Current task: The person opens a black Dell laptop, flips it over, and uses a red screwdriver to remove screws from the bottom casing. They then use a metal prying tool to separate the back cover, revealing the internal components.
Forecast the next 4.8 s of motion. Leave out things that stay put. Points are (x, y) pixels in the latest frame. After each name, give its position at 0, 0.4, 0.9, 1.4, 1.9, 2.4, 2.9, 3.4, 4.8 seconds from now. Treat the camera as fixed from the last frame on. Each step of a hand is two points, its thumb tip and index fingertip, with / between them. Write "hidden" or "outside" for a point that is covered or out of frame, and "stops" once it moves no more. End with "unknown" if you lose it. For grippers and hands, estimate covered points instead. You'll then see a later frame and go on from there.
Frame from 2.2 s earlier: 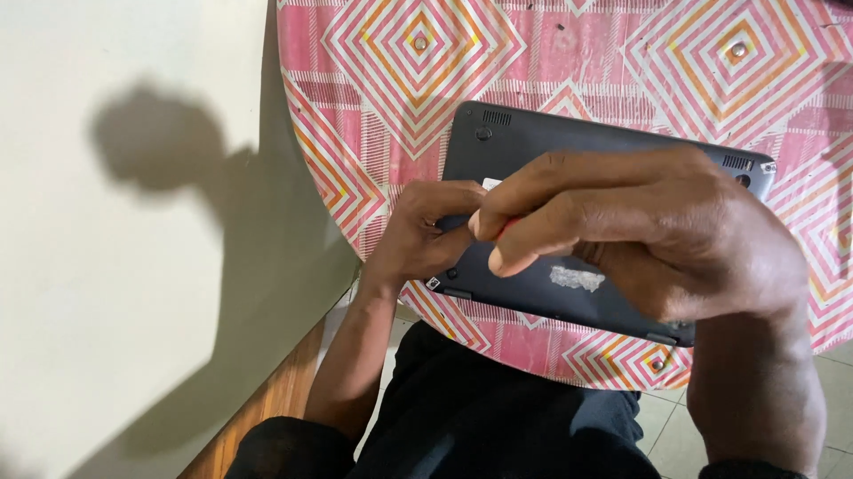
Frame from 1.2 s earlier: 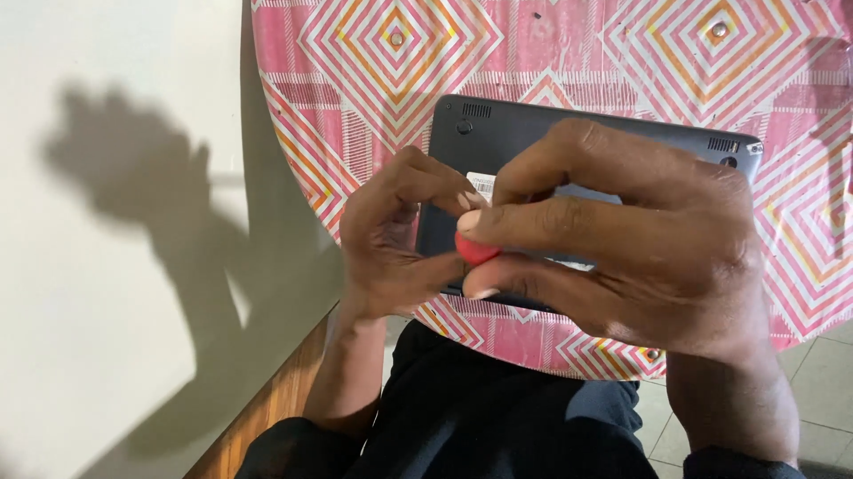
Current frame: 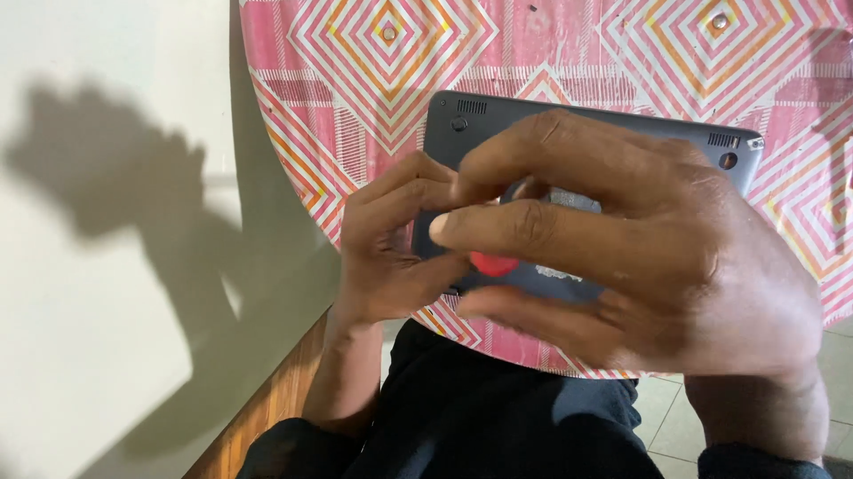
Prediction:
red screwdriver: (492, 261) (491, 252) (493, 257) (496, 263) (472, 220) (460, 238) (509, 243) (464, 39) (408, 26)
left hand: (473, 233)/(473, 205) (500, 230)/(486, 205) (465, 245)/(480, 238) (452, 230)/(491, 206) (458, 223)/(482, 225) (456, 226)/(461, 226) (467, 211)/(481, 206) (456, 103)/(464, 88) (436, 84)/(414, 73)
right hand: (458, 299)/(462, 241) (468, 266)/(468, 224) (558, 232)/(441, 254) (549, 245)/(432, 251) (472, 229)/(396, 233) (478, 241)/(415, 211) (455, 271)/(436, 222) (395, 83)/(425, 29) (350, 30)/outside

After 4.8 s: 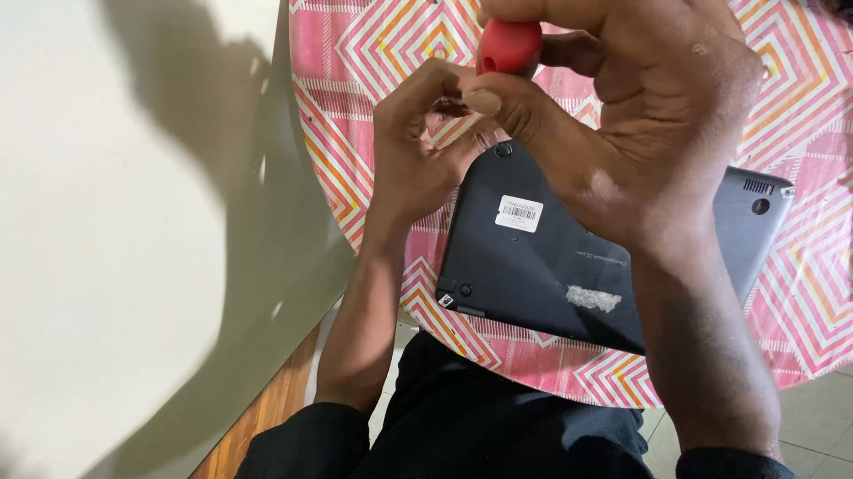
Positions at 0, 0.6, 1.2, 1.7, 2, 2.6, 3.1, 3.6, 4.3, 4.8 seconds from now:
red screwdriver: (503, 60) (658, 196) outside outside outside outside (572, 312) (449, 308) (429, 325) (428, 329)
left hand: (506, 113)/(487, 102) (612, 225)/(631, 221) (785, 399)/(785, 405) (797, 409)/(824, 411) (798, 411)/(834, 413) (808, 410)/(815, 401) (526, 317)/(537, 313) (441, 310)/(453, 299) (435, 315)/(430, 317) (442, 327)/(433, 307)
right hand: (460, 65)/(499, 25) (678, 242)/(770, 188) outside outside outside outside (560, 357)/(640, 311) (444, 356)/(459, 302) (437, 366)/(418, 338) (424, 359)/(391, 331)

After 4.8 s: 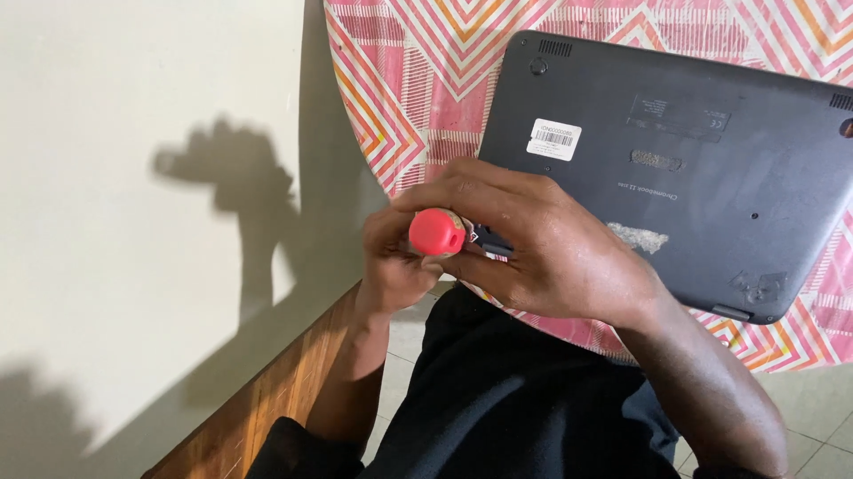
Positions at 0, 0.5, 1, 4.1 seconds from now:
red screwdriver: (439, 236) (593, 233) (697, 253) outside
left hand: (458, 247)/(451, 231) (563, 258)/(578, 254) (628, 257)/(654, 240) (536, 23)/(536, 7)
right hand: (427, 248)/(392, 211) (555, 258)/(627, 174) (667, 262)/outside unknown

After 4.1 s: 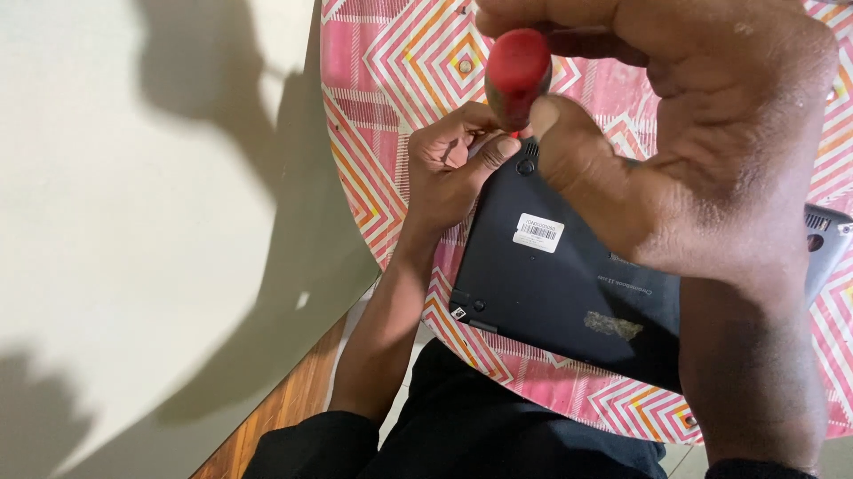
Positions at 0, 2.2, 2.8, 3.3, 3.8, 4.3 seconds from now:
black laptop: (626, 270) (626, 270) (614, 283) (583, 328) (578, 327) (593, 325)
red screwdriver: (516, 90) outside outside outside stops
left hand: (520, 141)/(520, 127) (503, 124)/(508, 113) (753, 255)/(758, 204) (720, 323)/(731, 274) (766, 343)/(785, 301) (805, 323)/(806, 308)

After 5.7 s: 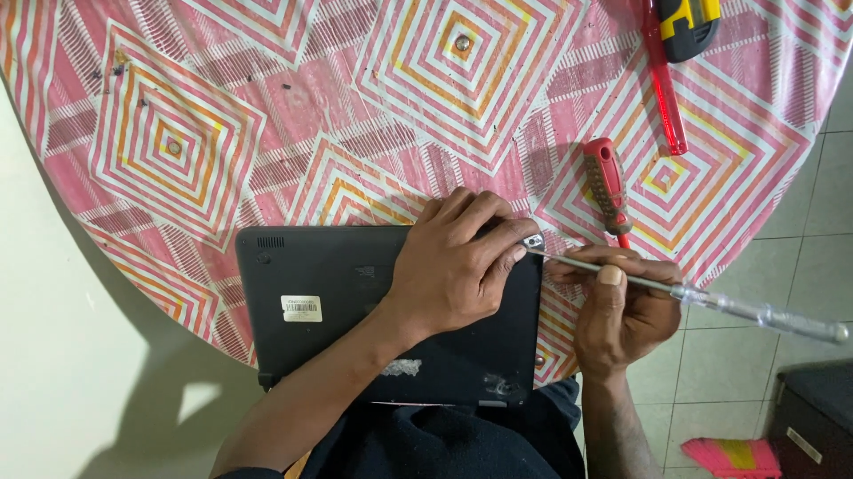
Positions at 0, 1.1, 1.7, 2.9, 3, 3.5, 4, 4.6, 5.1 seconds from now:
black laptop: (392, 315) (400, 327) (434, 327) (470, 267) (474, 266) (472, 258) (373, 257) (363, 257) (358, 261)
clear-handled tester screwdriver: (693, 295) (766, 130) (833, 297) (539, 358) (536, 356) (531, 353) (524, 351) (569, 332) (543, 312)
left hand: (515, 244)/(534, 229) (509, 250)/(511, 227) (584, 311)/(555, 239) (514, 242)/(517, 171) (515, 245)/(519, 171) (538, 228)/(519, 160) (512, 350)/(504, 324) (519, 351)/(509, 334) (469, 356)/(482, 342)
right hand: (612, 268)/(614, 263) (709, 168)/(728, 164) (783, 318)/(778, 295) (548, 397)/(538, 364) (550, 397)/(537, 366) (555, 387)/(529, 354) (549, 381)/(523, 355) (592, 368)/(564, 334) (568, 342)/(534, 314)

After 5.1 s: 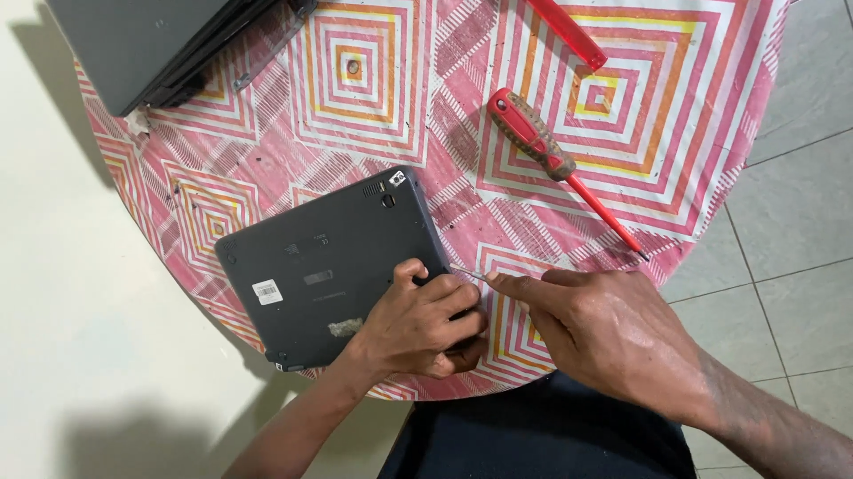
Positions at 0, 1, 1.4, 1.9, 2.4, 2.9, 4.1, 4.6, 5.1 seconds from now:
black laptop: (340, 273) (342, 270) (344, 268) (341, 268) (339, 268) (322, 275) (346, 310) stops
clear-handled tester screwdriver: (484, 278) (469, 286) (468, 287) (470, 281) (460, 275) (465, 274) (493, 273) (495, 275) (498, 263)
left hand: (463, 338)/(467, 322) (502, 320)/(475, 335) (506, 320)/(480, 337) (502, 318)/(475, 335) (501, 320)/(488, 328) (457, 324)/(453, 326) (493, 400)/(473, 402) (493, 401)/(475, 403) (489, 399)/(466, 403)
right hand: (533, 303)/(498, 283) (529, 321)/(485, 290) (520, 329)/(484, 294) (527, 323)/(486, 289) (516, 310)/(474, 279) (503, 294)/(477, 272) (535, 295)/(503, 269) (542, 298)/(510, 272) (546, 279)/(513, 261)

